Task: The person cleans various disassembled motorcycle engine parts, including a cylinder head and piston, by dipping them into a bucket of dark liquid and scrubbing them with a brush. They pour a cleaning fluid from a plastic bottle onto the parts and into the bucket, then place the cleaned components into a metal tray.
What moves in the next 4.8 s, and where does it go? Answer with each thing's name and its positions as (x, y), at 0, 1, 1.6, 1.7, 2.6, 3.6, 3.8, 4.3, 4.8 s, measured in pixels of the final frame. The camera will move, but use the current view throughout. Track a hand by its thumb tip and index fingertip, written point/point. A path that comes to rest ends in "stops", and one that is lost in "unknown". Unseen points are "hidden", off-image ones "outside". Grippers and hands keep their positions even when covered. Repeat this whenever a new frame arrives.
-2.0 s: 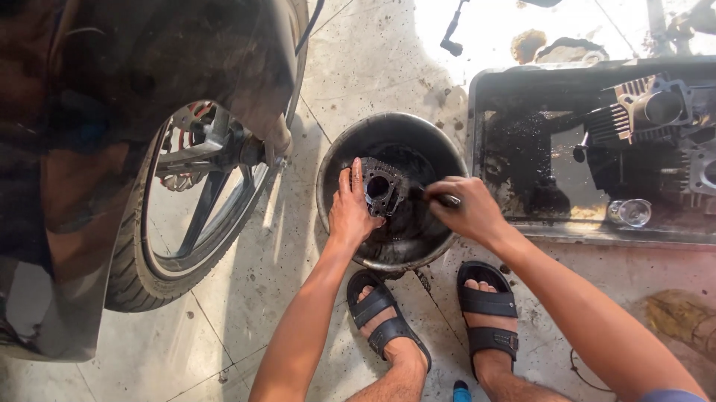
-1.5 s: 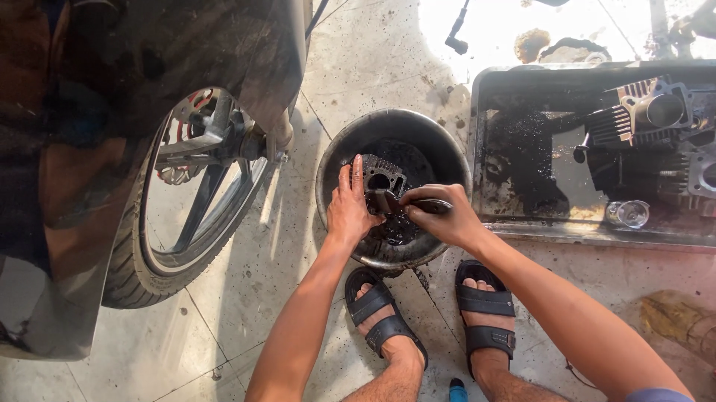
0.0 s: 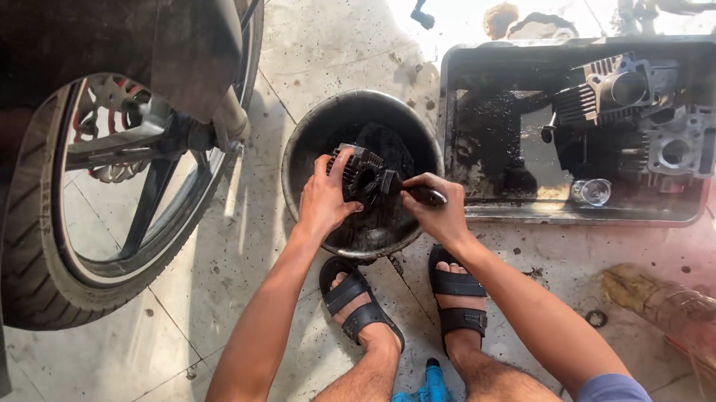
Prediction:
dark finned cylinder block: (358, 174) (359, 185) (344, 186) (341, 188) (359, 177) (334, 164) stops
dark-handled cleaning brush: (412, 191) (404, 193) (400, 193) (398, 195) (414, 225) (382, 218) (385, 223) (378, 222) (421, 237)
silver cylinder head: (676, 147) (676, 147) (676, 147) (676, 147) (671, 147) (313, 219) (309, 209) (310, 192) (345, 211)
left hand: (360, 206)/(349, 151) (344, 214)/(351, 173) (354, 209)/(324, 164) (353, 209)/(315, 161) (337, 184)/(366, 146) (300, 225)/(282, 198) (305, 221)/(277, 190) (309, 202)/(273, 171) (325, 208)/(314, 178)
right hand: (399, 201)/(395, 190) (391, 205)/(387, 194) (403, 196)/(400, 187) (407, 205)/(403, 188) (619, 162)/(715, 138) (403, 235)/(397, 226) (404, 246)/(402, 231) (375, 230)/(370, 218) (413, 247)/(411, 234)

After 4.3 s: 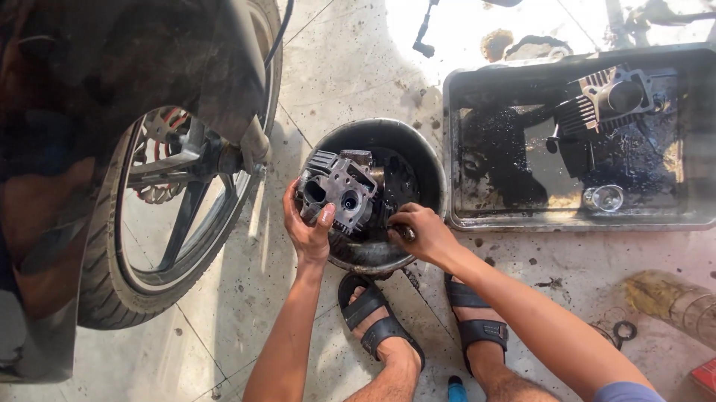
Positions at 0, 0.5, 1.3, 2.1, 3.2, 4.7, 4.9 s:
dark-handled cleaning brush: (398, 226) (443, 234) (440, 221) (427, 225) (432, 214) (405, 220) (411, 218)
silver cylinder head: (338, 193) (371, 210) (393, 222) (368, 208) (358, 212) (371, 246) (364, 236)
left hand: (334, 204)/(300, 176) (350, 209)/(338, 183) (383, 219)/(366, 195) (351, 223)/(321, 196) (348, 226)/(317, 195) (370, 275)/(362, 249) (385, 272)/(372, 249)
right hand: (395, 232)/(391, 221) (436, 243)/(434, 231) (431, 219)/(427, 214) (420, 229)/(417, 220) (416, 217)/(412, 207) (419, 227)/(405, 217) (406, 227)/(404, 216)

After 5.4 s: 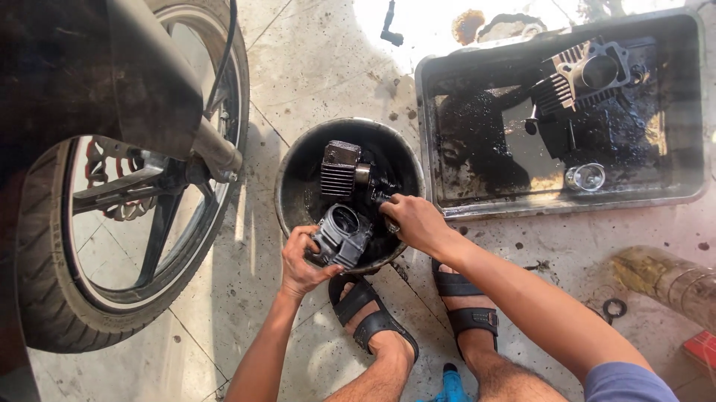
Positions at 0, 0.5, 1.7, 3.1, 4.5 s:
dark-handled cleaning brush: (387, 210) (382, 211) (380, 220) (407, 195) (376, 190)
silver cylinder head: (340, 237) (333, 229) (349, 237) (333, 223) (342, 228)
left hand: (346, 269)/(314, 255) (339, 259)/(312, 208) (339, 266)/(330, 209) (339, 257)/(314, 211) (344, 259)/(326, 203)
right hand: (395, 223)/(385, 214) (372, 221)/(369, 211) (363, 230)/(361, 221) (391, 203)/(391, 196) (361, 213)/(362, 201)

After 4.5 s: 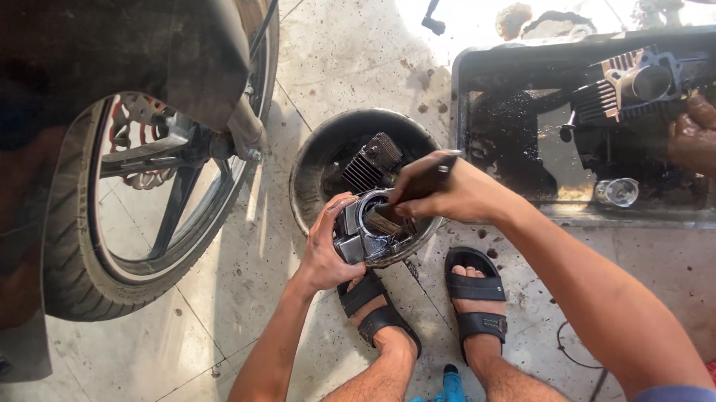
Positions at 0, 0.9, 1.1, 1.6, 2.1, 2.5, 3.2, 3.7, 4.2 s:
dark-handled cleaning brush: (412, 192) (433, 204) (412, 210) (395, 212) (415, 241) (444, 207) (410, 213) (377, 254) (401, 229)
silver cylinder head: (367, 229) (355, 233) (352, 231) (352, 235) (355, 237) (351, 237) (333, 242) (334, 235) (341, 241)
left hand: (367, 261)/(353, 202) (353, 268)/(332, 214) (350, 269)/(328, 216) (354, 265)/(337, 213) (356, 268)/(335, 217) (351, 273)/(331, 221) (312, 269)/(299, 231) (319, 236)/(298, 239) (317, 239)/(300, 233)
right hand: (395, 216)/(394, 203) (430, 212)/(423, 202) (416, 222)/(406, 214) (371, 227)/(371, 218) (404, 241)/(402, 235) (424, 222)/(424, 216) (412, 221)/(404, 214) (368, 251)/(366, 245) (393, 228)/(393, 222)

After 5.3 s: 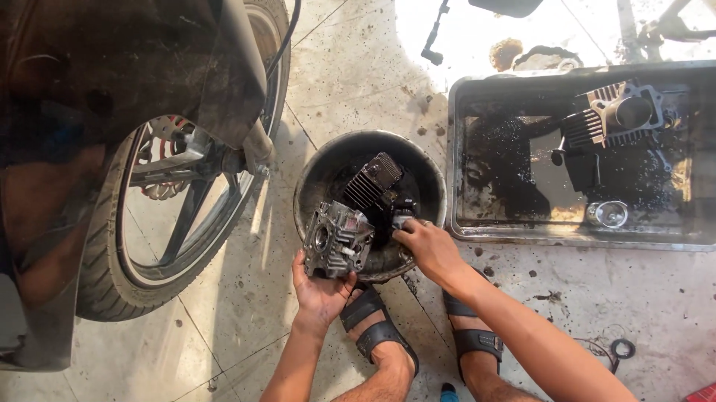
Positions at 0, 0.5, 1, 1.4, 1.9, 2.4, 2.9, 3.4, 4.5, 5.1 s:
dark-handled cleaning brush: (403, 226) (402, 222) (392, 259) (403, 250) (403, 246) (395, 239) (400, 251) (375, 281) (401, 229) (386, 247)
silver cylinder head: (338, 240) (330, 234) (332, 231) (349, 245) (354, 254) (333, 241) (326, 231) (327, 229) (314, 228) (322, 229)
left hand: (296, 246)/(329, 250) (294, 242)/(328, 239) (294, 242)/(328, 238) (306, 256)/(344, 243) (321, 264)/(338, 252) (299, 246)/(325, 232) (288, 235)/(320, 228) (296, 234)/(324, 234) (285, 239)/(299, 228) (297, 241)/(308, 229)
right hand: (406, 243)/(394, 237) (386, 231)/(387, 225) (383, 251)/(380, 246) (396, 262)/(381, 213) (400, 261)/(372, 214) (390, 253)/(372, 228) (401, 255)/(391, 251) (367, 281)/(365, 274) (402, 250)/(394, 241) (370, 251)/(369, 245)

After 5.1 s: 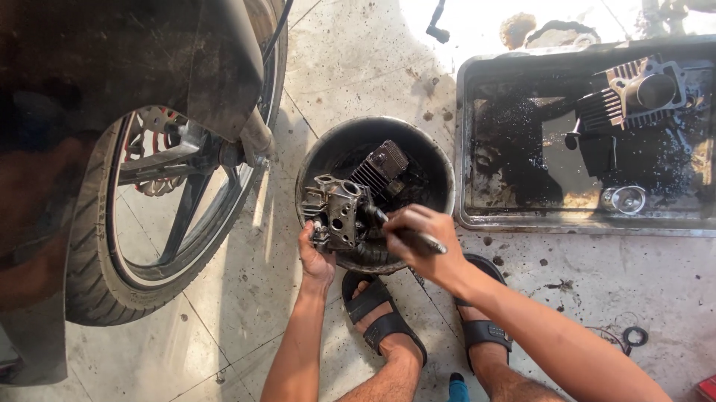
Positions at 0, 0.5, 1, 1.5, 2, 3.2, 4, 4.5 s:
dark-handled cleaning brush: (403, 229) (395, 249) (411, 217) (413, 235) (393, 241) (391, 263) (391, 270) (428, 214)
silver cylinder head: (335, 213) (335, 216) (330, 221) (340, 219) (345, 221) (352, 230) (352, 229) (344, 236)
left hand: (309, 225)/(321, 213) (308, 230)/(319, 218) (295, 226)/(331, 217) (306, 218)/(343, 213) (308, 217)/(346, 211) (317, 226)/(348, 224) (315, 219)/(352, 223) (312, 224)/(337, 223)
right hand: (387, 234)/(385, 227) (389, 249)/(383, 244) (416, 229)/(409, 223) (385, 241)/(386, 228) (370, 240)/(372, 230) (373, 250)/(372, 241) (371, 250)/(367, 244) (402, 229)/(405, 220)

